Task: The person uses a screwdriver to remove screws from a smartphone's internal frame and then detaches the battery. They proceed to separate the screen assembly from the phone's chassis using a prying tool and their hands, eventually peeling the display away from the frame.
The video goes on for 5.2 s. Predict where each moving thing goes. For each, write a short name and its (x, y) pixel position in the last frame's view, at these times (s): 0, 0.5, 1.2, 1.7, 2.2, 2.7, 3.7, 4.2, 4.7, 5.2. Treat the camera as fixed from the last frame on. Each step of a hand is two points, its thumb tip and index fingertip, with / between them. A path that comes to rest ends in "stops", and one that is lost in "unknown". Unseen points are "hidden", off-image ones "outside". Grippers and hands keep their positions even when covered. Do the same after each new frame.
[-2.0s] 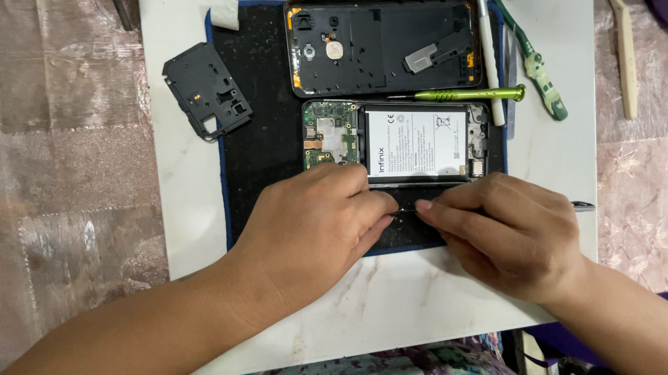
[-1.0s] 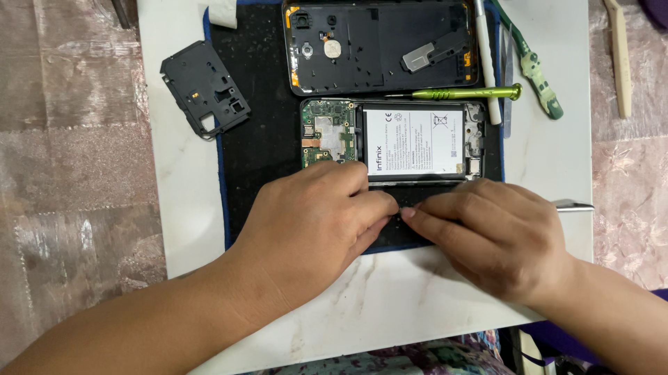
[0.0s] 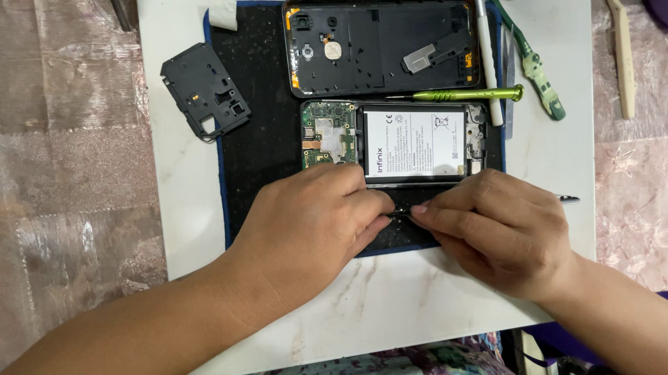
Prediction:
small green circuit board: (397, 214) (396, 213) (397, 214) (404, 211) (390, 221) (411, 229) (412, 199) (427, 61) (422, 53) (422, 53)
silver utility knife: (566, 199) (563, 203) (563, 208) (553, 198) (542, 189) (544, 184) (579, 211) (491, 209) stops
left hand: (386, 228)/(379, 214) (385, 228)/(379, 215) (386, 227)/(380, 214) (391, 216)/(393, 193) (413, 256)/(395, 208) (391, 239)/(400, 229) (396, 218)/(392, 205) (367, 198)/(359, 97) (357, 200)/(343, 92) (349, 189)/(338, 92)
right hand: (426, 220)/(422, 213) (422, 222)/(414, 210) (424, 222)/(414, 210) (427, 210)/(441, 206) (427, 226)/(428, 208) (413, 238)/(430, 221) (424, 222)/(433, 191) (457, 79)/(455, 57) (473, 55)/(476, 37) (454, 165)/(445, 144)

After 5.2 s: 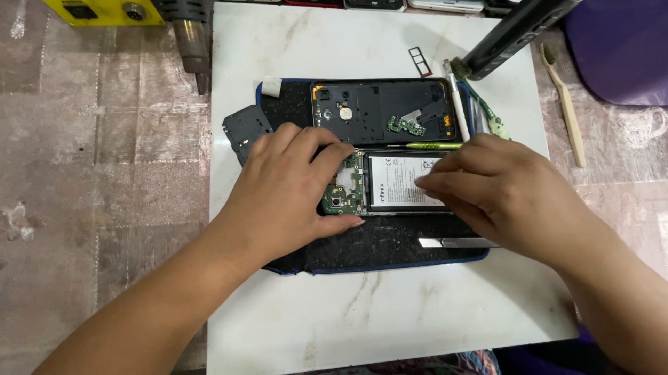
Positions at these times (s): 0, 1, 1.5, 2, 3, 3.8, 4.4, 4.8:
smartphone chassis with black screen: (388, 182) (357, 188) (357, 187) (392, 183) stops
white phone battery: (405, 181) (405, 181) (405, 181) (405, 181) (405, 181) (412, 178) (425, 88) (423, 95)
left hand: (355, 225)/(345, 150) (355, 230)/(344, 153) (354, 229)/(353, 161) (355, 228)/(358, 162) (357, 233)/(356, 158) (357, 233)/(356, 161) (360, 232)/(360, 158) (360, 231)/(359, 147)
right hand: (436, 202)/(427, 184) (388, 191)/(376, 180) (377, 191)/(372, 175) (461, 170)/(477, 159) (467, 205)/(456, 199) (444, 205)/(443, 193) (463, 89)/(462, 77) (465, 112)/(470, 94)

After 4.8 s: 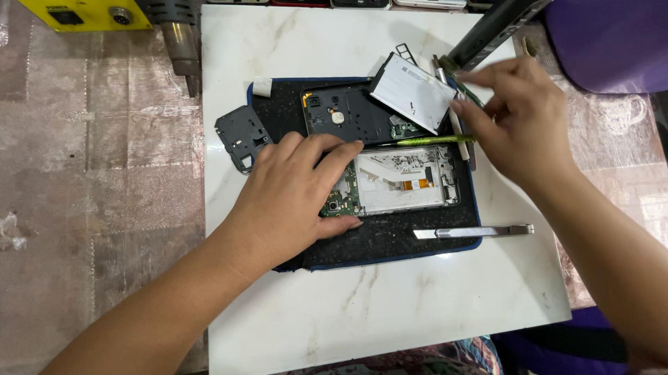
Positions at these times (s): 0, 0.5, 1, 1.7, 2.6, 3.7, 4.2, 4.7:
smartphone chassis with black screen: (388, 182) (391, 183) (390, 183) (403, 214) (403, 228) (413, 210) (401, 180) (410, 191)
left hand: (357, 228)/(354, 145) (354, 225)/(349, 161) (354, 234)/(350, 163) (375, 213)/(377, 160) (376, 277)/(397, 179) (375, 258)/(402, 162) (379, 232)/(328, 98) (378, 242)/(359, 132)
right hand: (455, 109)/(458, 91) (447, 220)/(446, 191) (444, 216)/(413, 187) (466, 197)/(445, 177) (464, 198)/(417, 185) (508, 218)/(468, 198) (504, 198)/(482, 209) (512, 203)/(470, 196)

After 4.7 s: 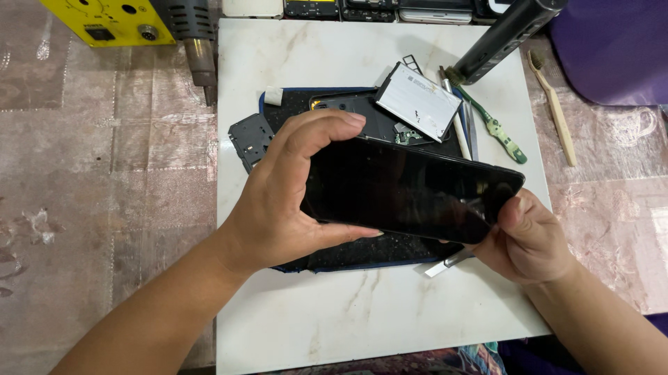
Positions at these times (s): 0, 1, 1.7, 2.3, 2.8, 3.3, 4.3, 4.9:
smartphone chassis with black screen: (409, 191) (357, 204) (366, 223) (360, 226) (368, 270) (392, 290) (347, 208) (352, 208)
left hand: (377, 238)/(357, 132) (358, 290)/(376, 146) (359, 292)/(382, 168) (371, 291)/(380, 174) (378, 311)/(411, 218) (380, 321)/(412, 251) (337, 221)/(369, 161) (348, 221)/(380, 161)
right hand: (511, 205)/(470, 198) (411, 263)/(448, 177) (368, 293)/(420, 174) (401, 283)/(413, 177) (390, 268)/(432, 205) (397, 337)/(444, 278) (485, 132)/(479, 123) (464, 144)/(474, 107)

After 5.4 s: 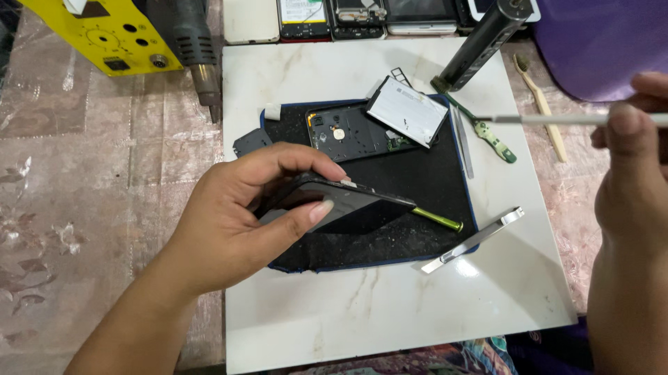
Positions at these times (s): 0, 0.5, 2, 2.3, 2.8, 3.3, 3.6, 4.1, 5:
smartphone chassis with black screen: (334, 205) (373, 244) (356, 229) (353, 233) (353, 233) (355, 233) (354, 233) (347, 232) (346, 232)
white-handled craft knife: (584, 120) (492, 169) (348, 191) (344, 218) (349, 193) (343, 191) (348, 193) (348, 200) (351, 181)
left hand: (322, 213)/(332, 182) (348, 237)/(335, 214) (346, 230)/(333, 203) (347, 230)/(332, 205) (344, 230)/(331, 203) (346, 233)/(333, 207) (347, 234)/(334, 209) (348, 235)/(334, 209) (347, 240)/(339, 214)
right hand: (609, 121)/(619, 102) (458, 178)/(466, 173) (369, 221)/(386, 206) (359, 230)/(379, 220) (368, 223)/(386, 206) (366, 227)/(384, 210) (367, 231)/(382, 212) (357, 231)/(377, 212) (371, 229)/(380, 216)

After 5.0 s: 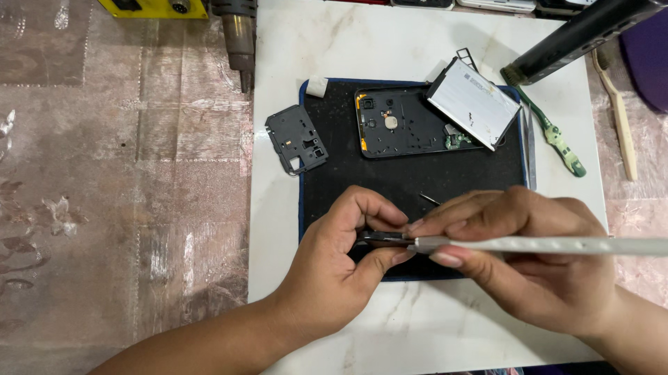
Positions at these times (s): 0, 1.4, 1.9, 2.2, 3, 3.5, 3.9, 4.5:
smartphone chassis with black screen: (402, 241) (408, 236) (403, 214) (340, 174) (380, 230) (385, 244) (390, 249) (397, 255)
white-handled craft knife: (543, 245) (542, 242) (612, 185) (567, 186) (506, 237) (502, 211) (538, 214) (600, 218)
left hand: (402, 249)/(397, 219) (404, 243)/(393, 202) (378, 212)/(359, 185) (310, 154)/(294, 148) (356, 217)/(340, 162) (370, 297)/(368, 197) (376, 304)/(390, 209) (382, 308)/(394, 213)
right hand: (447, 250)/(462, 237) (439, 237)/(464, 226) (588, 189)/(560, 158) (604, 156)/(587, 142) (467, 252)/(463, 232) (494, 217)/(486, 196) (500, 231)/(486, 207) (472, 226)/(468, 210)

